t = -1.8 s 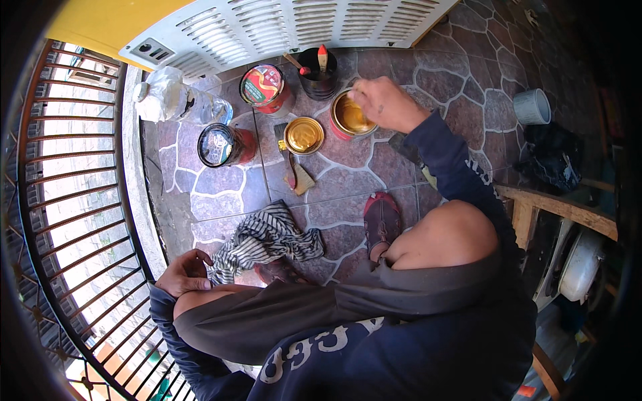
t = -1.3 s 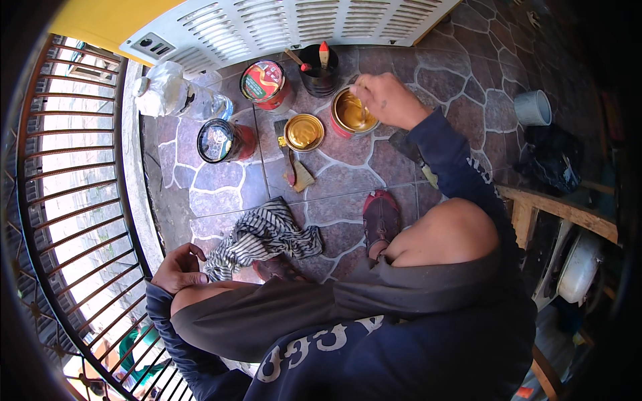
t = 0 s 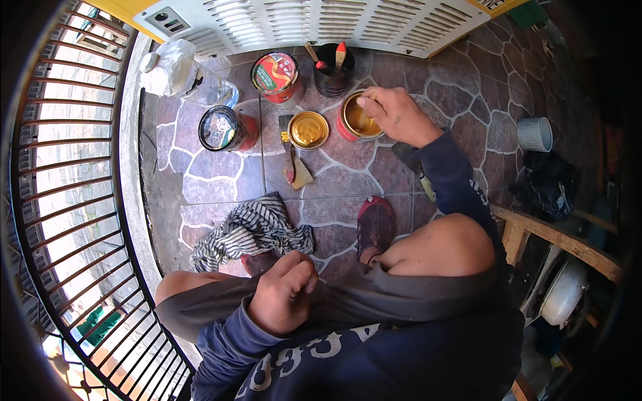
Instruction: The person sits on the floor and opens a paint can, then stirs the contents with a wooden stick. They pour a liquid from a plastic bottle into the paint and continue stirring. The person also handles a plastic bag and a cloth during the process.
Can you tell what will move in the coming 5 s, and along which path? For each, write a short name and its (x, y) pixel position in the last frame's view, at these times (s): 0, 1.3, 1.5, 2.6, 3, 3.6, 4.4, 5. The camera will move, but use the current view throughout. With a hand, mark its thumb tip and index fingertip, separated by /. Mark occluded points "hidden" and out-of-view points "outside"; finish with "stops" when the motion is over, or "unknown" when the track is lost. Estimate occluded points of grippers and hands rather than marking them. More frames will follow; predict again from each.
wooden stirring stick: (370, 111) (369, 119) (375, 102) (386, 102) (386, 108) (378, 104) (372, 100) (356, 102)
left hand: (298, 291)/(307, 285) (333, 296)/(331, 266) (332, 297)/(331, 267) (329, 291)/(320, 261) (327, 287)/(319, 255) (325, 286)/(318, 254) (327, 284)/(317, 253) (322, 280)/(312, 247)
right hand: (362, 99)/(364, 100) (363, 98)/(369, 98) (370, 88)/(372, 88) (397, 88)/(394, 95) (399, 87)/(393, 94) (374, 91)/(380, 91) (361, 94)/(365, 91) (356, 95)/(359, 98)

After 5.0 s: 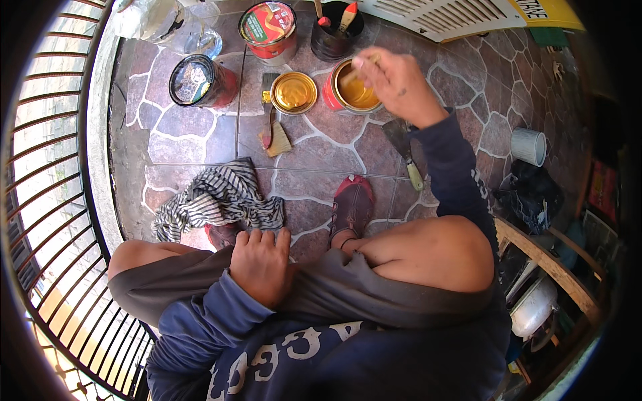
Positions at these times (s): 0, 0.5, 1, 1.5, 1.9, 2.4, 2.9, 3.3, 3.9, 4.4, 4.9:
open red can of gold paint: (355, 87) (355, 87) (361, 86) (363, 86) (363, 83) (367, 87) (370, 89) (373, 91) (368, 92) (364, 91) (361, 91)
wooden stirring stick: (358, 72) (363, 69) (368, 65) (372, 62) (372, 81) (381, 85) (401, 80) (387, 82) (404, 90) (402, 96) (428, 99)
left hand: (292, 267)/(284, 230) (344, 139)/(313, 85) (369, 112)/(338, 65) (371, 114)/(338, 66) (377, 114)/(345, 56) (371, 118)/(350, 67) (370, 122)/(352, 68) (369, 122)/(353, 68) (370, 116)/(349, 70) (371, 119)/(342, 69) (367, 134)/(326, 83)
right hand: (361, 64)/(362, 69) (355, 79)/(356, 74) (369, 68)/(376, 63) (372, 61)/(376, 61) (372, 64)/(378, 66) (377, 73)/(384, 75) (404, 67)/(408, 72) (396, 70)/(393, 76) (420, 77)/(415, 83) (416, 85)/(409, 89) (475, 101)/(462, 94)

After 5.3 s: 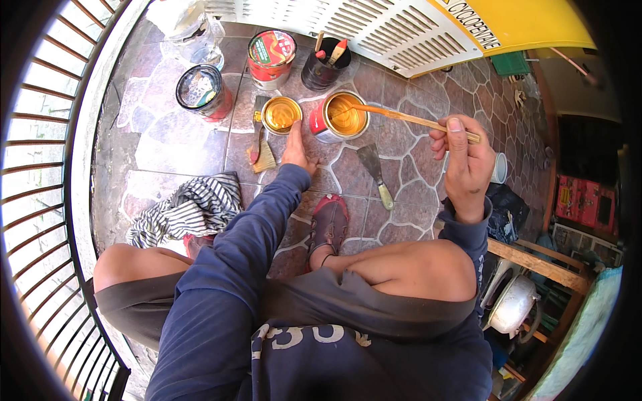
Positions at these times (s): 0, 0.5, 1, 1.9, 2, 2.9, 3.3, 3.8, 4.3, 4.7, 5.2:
open red can of gold paint: (342, 116) (342, 116) (342, 116) (342, 116) (342, 116) (345, 117) (344, 119) (356, 122) (356, 115) (355, 117) (348, 127)
wooden stirring stick: (412, 119) (406, 119) (389, 120) (387, 127) (384, 128) (362, 110) (353, 102) (377, 125) (472, 133) (430, 124) (363, 106)
left hand: (320, 158)/(295, 119) (318, 165)/(300, 127) (314, 167)/(306, 138) (307, 158)/(299, 133) (308, 159)/(301, 134) (346, 150)/(322, 97) (344, 145)/(328, 101) (353, 151)/(339, 98) (356, 148)/(339, 91) (356, 148)/(337, 91) (347, 157)/(329, 105)
right hand: (453, 120)/(441, 118) (443, 119)/(433, 117) (423, 125)/(415, 126) (406, 138)/(402, 134) (404, 140)/(400, 134) (359, 92)/(362, 95) (358, 95)/(360, 103) (390, 110)/(386, 114) (534, 139)/(509, 138) (471, 119)/(458, 123) (375, 96)/(373, 99)

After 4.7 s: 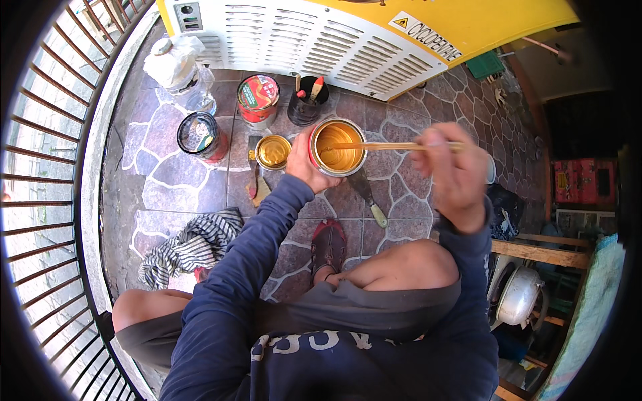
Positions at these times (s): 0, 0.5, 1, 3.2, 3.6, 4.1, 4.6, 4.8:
open red can of gold paint: (337, 147) (333, 156) (327, 166) (328, 162) (325, 160) stops
wooden stirring stick: (394, 146) (343, 137) (335, 151) hidden hidden (358, 154) (393, 148) (392, 149)
left hand: (343, 175)/(320, 125) (337, 184)/(314, 138) (334, 190)/(312, 151) (335, 182)/(311, 149) (335, 181)/(311, 145) (336, 186)/(304, 146) (313, 191)/(294, 155) (311, 195)/(293, 159)
right hand: (428, 135)/(420, 141) (351, 127)/(351, 129) (341, 142)/(342, 144) (342, 139)/(345, 139) (329, 148)/(329, 150) (378, 142)/(376, 144) (424, 141)/(418, 141) (423, 141)/(418, 141)

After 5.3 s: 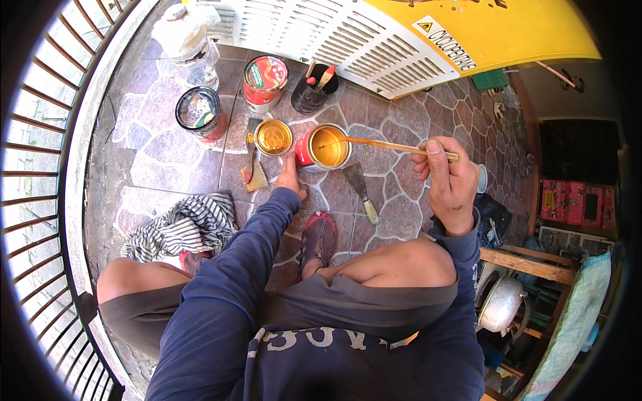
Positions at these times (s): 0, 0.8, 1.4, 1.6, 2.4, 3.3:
wooden stirring stick: (398, 146) (398, 147) (390, 148) (376, 157) (358, 164) (345, 174)
left hand: (303, 186)/(290, 151) (302, 185)/(292, 151) (300, 185)/(291, 152) (302, 184)/(290, 151) (286, 183)/(278, 150) (258, 155)/(253, 144)
right hand: (430, 143)/(423, 143) (430, 143)/(423, 142) (424, 143)/(415, 146) (406, 152)/(397, 155) (384, 170)/(381, 160) (406, 184)/(376, 180)

